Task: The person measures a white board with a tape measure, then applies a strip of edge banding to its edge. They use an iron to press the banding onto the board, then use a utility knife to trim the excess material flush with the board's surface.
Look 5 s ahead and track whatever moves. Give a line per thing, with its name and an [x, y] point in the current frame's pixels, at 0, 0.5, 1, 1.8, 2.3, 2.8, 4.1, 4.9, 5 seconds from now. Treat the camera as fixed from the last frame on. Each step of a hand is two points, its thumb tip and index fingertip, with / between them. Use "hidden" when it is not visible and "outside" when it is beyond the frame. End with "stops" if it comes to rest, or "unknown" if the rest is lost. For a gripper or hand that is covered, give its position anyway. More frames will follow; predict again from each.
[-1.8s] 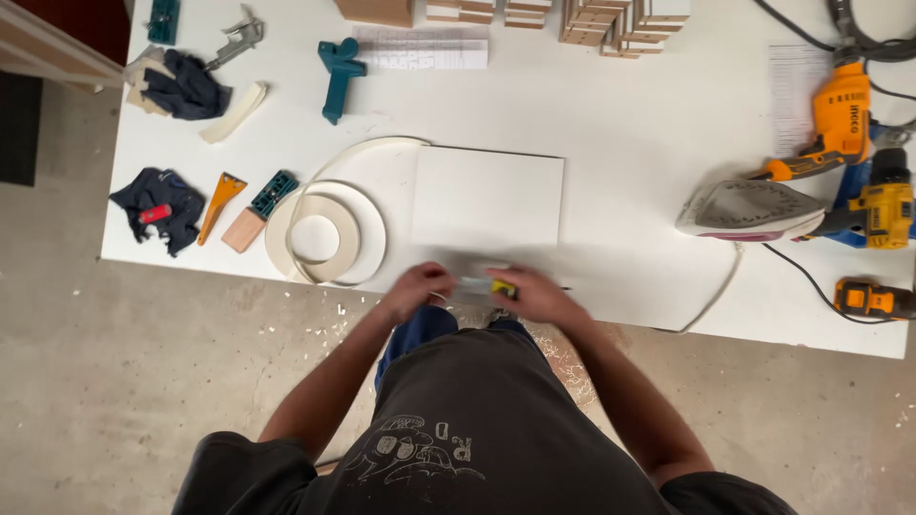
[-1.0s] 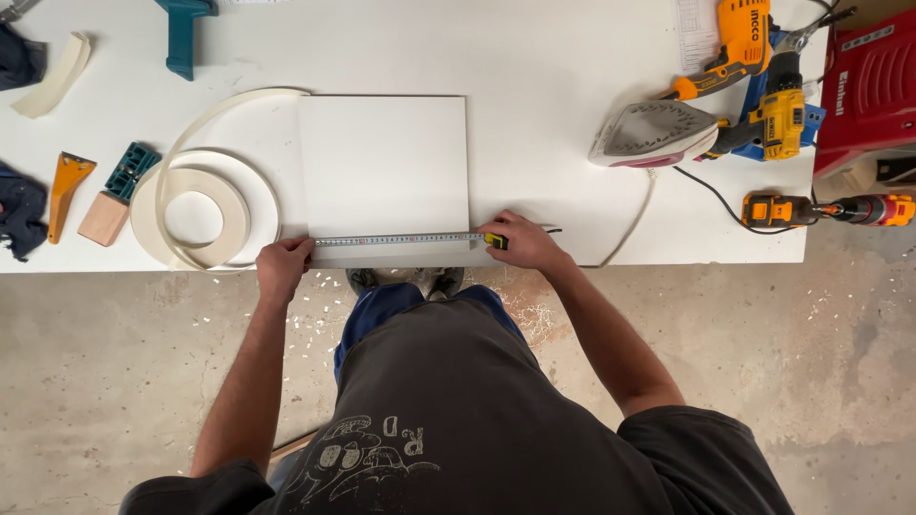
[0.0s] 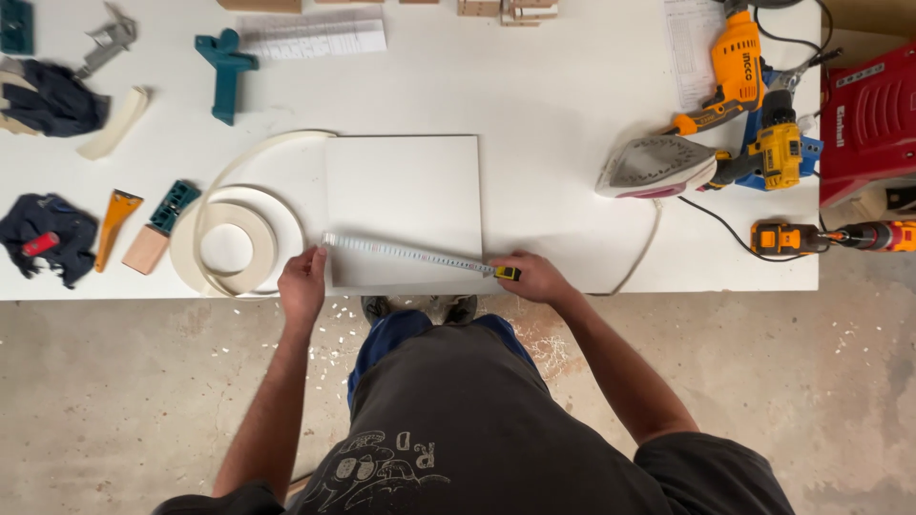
yellow and black tape measure: [507, 272] [466, 310] [451, 320] [452, 319] [509, 276] [483, 287] [495, 301] [512, 280] [512, 280]
left hand: [321, 250]/[315, 250] [395, 288]/[394, 263] [395, 288]/[393, 264] [397, 287]/[394, 263] [341, 286]/[333, 285] [339, 285]/[330, 278] [340, 286]/[330, 280] [341, 284]/[333, 274] [342, 284]/[333, 273]
right hand: [498, 281]/[489, 261] [459, 302]/[467, 293] [435, 318]/[443, 306] [439, 317]/[447, 307] [505, 284]/[495, 265] [474, 276]/[478, 266] [486, 307]/[484, 288] [507, 286]/[499, 269] [506, 286]/[499, 270]

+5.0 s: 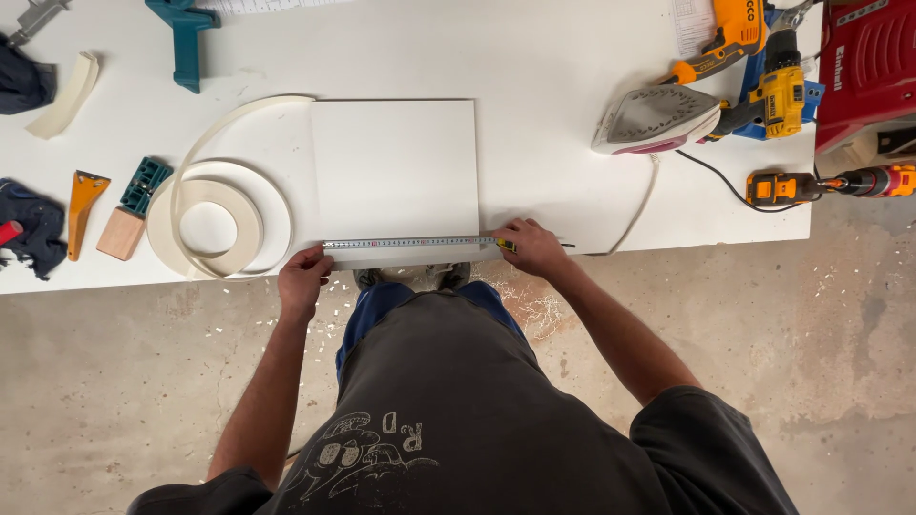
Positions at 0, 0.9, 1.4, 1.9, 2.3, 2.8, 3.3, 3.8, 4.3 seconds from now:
yellow and black tape measure: [507, 245] [372, 245] [186, 161] [134, 80] [123, 89] stops
roll of white edge banding: [209, 227] [209, 227] [209, 227] [209, 227] [213, 225] [181, 238] [198, 233] stops
left hand: [331, 259]/[320, 248] [342, 239]/[346, 234] [206, 161]/[177, 149] [127, 79]/[111, 65] [198, 130]/[192, 130] [316, 240]/[313, 225] [332, 244]/[329, 245] [318, 196]/[311, 192] [314, 197]/[311, 195]
right hand: [500, 251]/[493, 235] [362, 254]/[366, 230] [297, 234]/[301, 233] [423, 273]/[421, 274] [411, 258]/[412, 258] [438, 178]/[394, 201] [452, 231]/[455, 228] [467, 191]/[469, 190] [472, 190]/[476, 191]

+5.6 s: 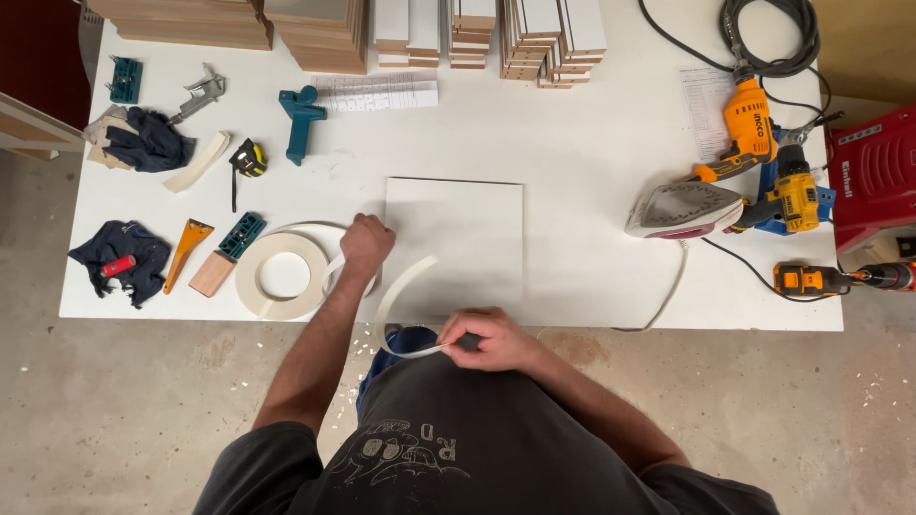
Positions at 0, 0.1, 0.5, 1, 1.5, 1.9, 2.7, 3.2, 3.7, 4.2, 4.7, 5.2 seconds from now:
white edge banding strip: [384, 309] [415, 308] [451, 156] [430, 111] stops
white edge banding strip: hidden hidden hidden hidden hidden hidden [429, 264] [455, 110] stops
left hand: [379, 231]/[374, 231] [371, 226]/[369, 227] [350, 239]/[352, 225] [418, 262]/[419, 259] [376, 240]/[373, 242] [370, 241]/[369, 244] [370, 228]/[365, 229] [365, 226]/[363, 219] [360, 207]/[352, 206] [291, 187]/[292, 157] [424, 275]/[418, 276] [363, 334]/[359, 348]
right hand: [441, 347]/[444, 346] [462, 317]/[465, 313] [495, 185]/[492, 169] [474, 250]/[478, 250] [520, 239]/[521, 243] [520, 240]/[522, 244] [461, 269]/[461, 267] [426, 275]/[426, 261] [445, 285]/[443, 284] [440, 255]/[427, 265] [450, 284]/[448, 280] [448, 294]/[449, 293]

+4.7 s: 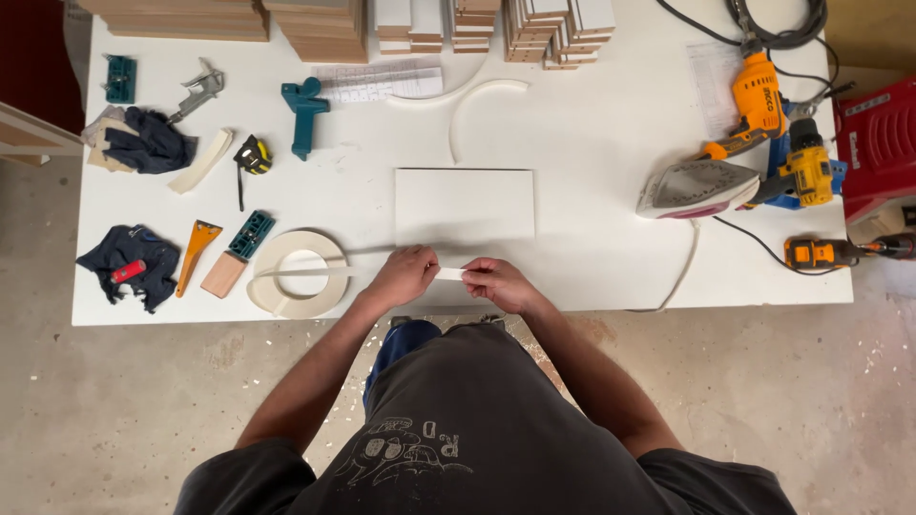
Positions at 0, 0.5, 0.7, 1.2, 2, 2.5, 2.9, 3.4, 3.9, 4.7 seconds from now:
white edge banding strip: hidden hidden hidden hidden [464, 249] [437, 247] [440, 97] stops
left hand: [438, 267]/[431, 268] [380, 330]/[376, 343] [392, 294]/[391, 304] [396, 258]/[390, 259] [388, 255]/[380, 261] [375, 241]/[377, 238] [418, 281]/[426, 253] [408, 269]/[406, 276] [388, 242]/[385, 243] [391, 240]/[387, 242]
right hand: [464, 275]/[461, 271] [461, 285]/[461, 284] [497, 264]/[499, 261] [536, 253]/[538, 253] [536, 246]/[537, 247] [490, 242]/[488, 238] [440, 268]/[438, 255] [525, 246]/[525, 245] stops

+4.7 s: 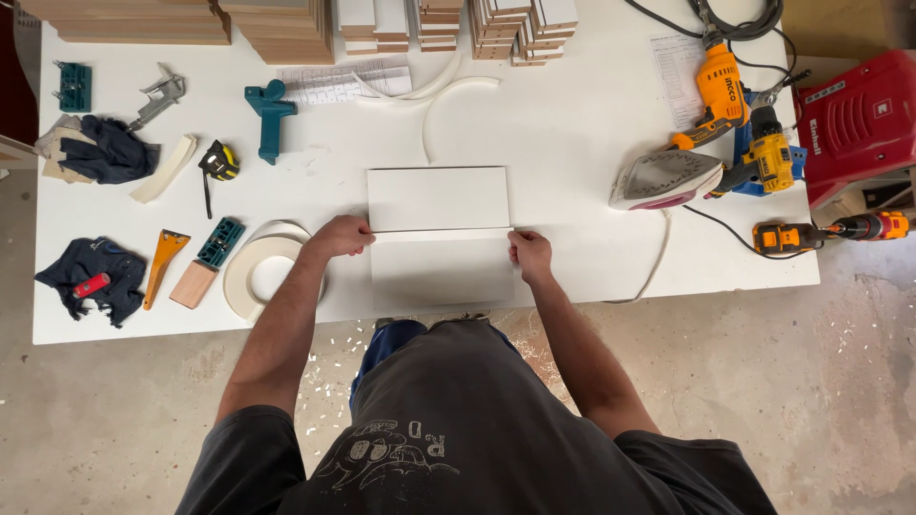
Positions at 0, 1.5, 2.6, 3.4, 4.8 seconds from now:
white edge banding strip: hidden [386, 288] [380, 101] stops
left hand: [371, 240]/[367, 243] [326, 203]/[329, 206] [398, 265]/[407, 264] [302, 305]/[292, 299] [372, 239]/[363, 242]
right hand: [509, 235]/[511, 237] [422, 290]/[424, 283] [422, 258]/[417, 261] [420, 265]/[415, 260] [512, 229]/[513, 225]

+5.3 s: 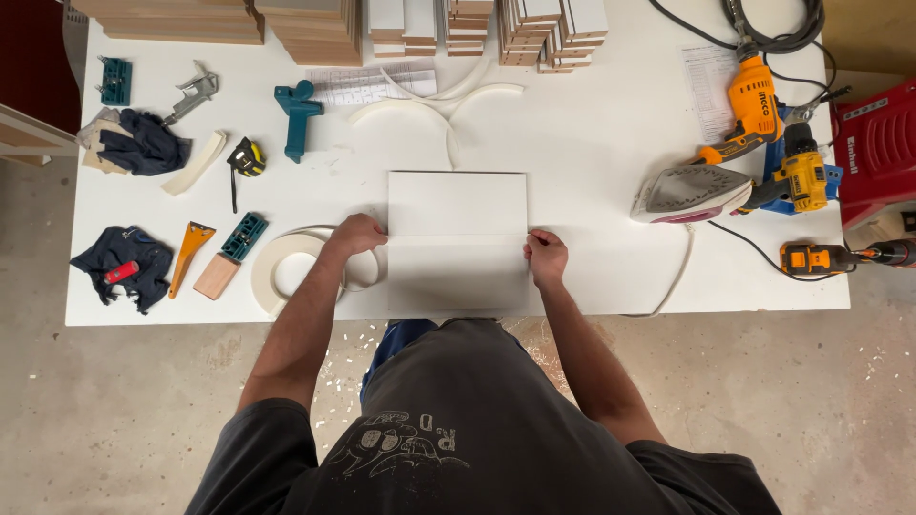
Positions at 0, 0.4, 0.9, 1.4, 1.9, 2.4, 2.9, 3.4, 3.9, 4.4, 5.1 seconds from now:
white edge banding strip: hidden [455, 233] [429, 210] [477, 53] stops
white edge banding strip: hidden hidden hidden hidden hidden hidden hidden hidden [455, 236] [430, 243] [416, 139]
left hand: [387, 241]/[381, 243] [383, 234]/[370, 233] [364, 213]/[365, 212] [438, 278]/[440, 243] [404, 236]/[400, 234] [393, 231]/[378, 229] [392, 231]/[387, 235] [387, 233]/[381, 232] [383, 237]/[380, 235] [365, 223]/[364, 225] [356, 268]/[366, 238]
right hand: [530, 236]/[531, 233] [528, 231]/[529, 223] [478, 234]/[476, 225] [442, 257]/[439, 258] [511, 230]/[511, 232] [506, 230]/[509, 219] [522, 227]/[525, 220] [526, 234]/[529, 228] [526, 234]/[529, 228] [476, 255]/[473, 244] [434, 234]/[435, 210]

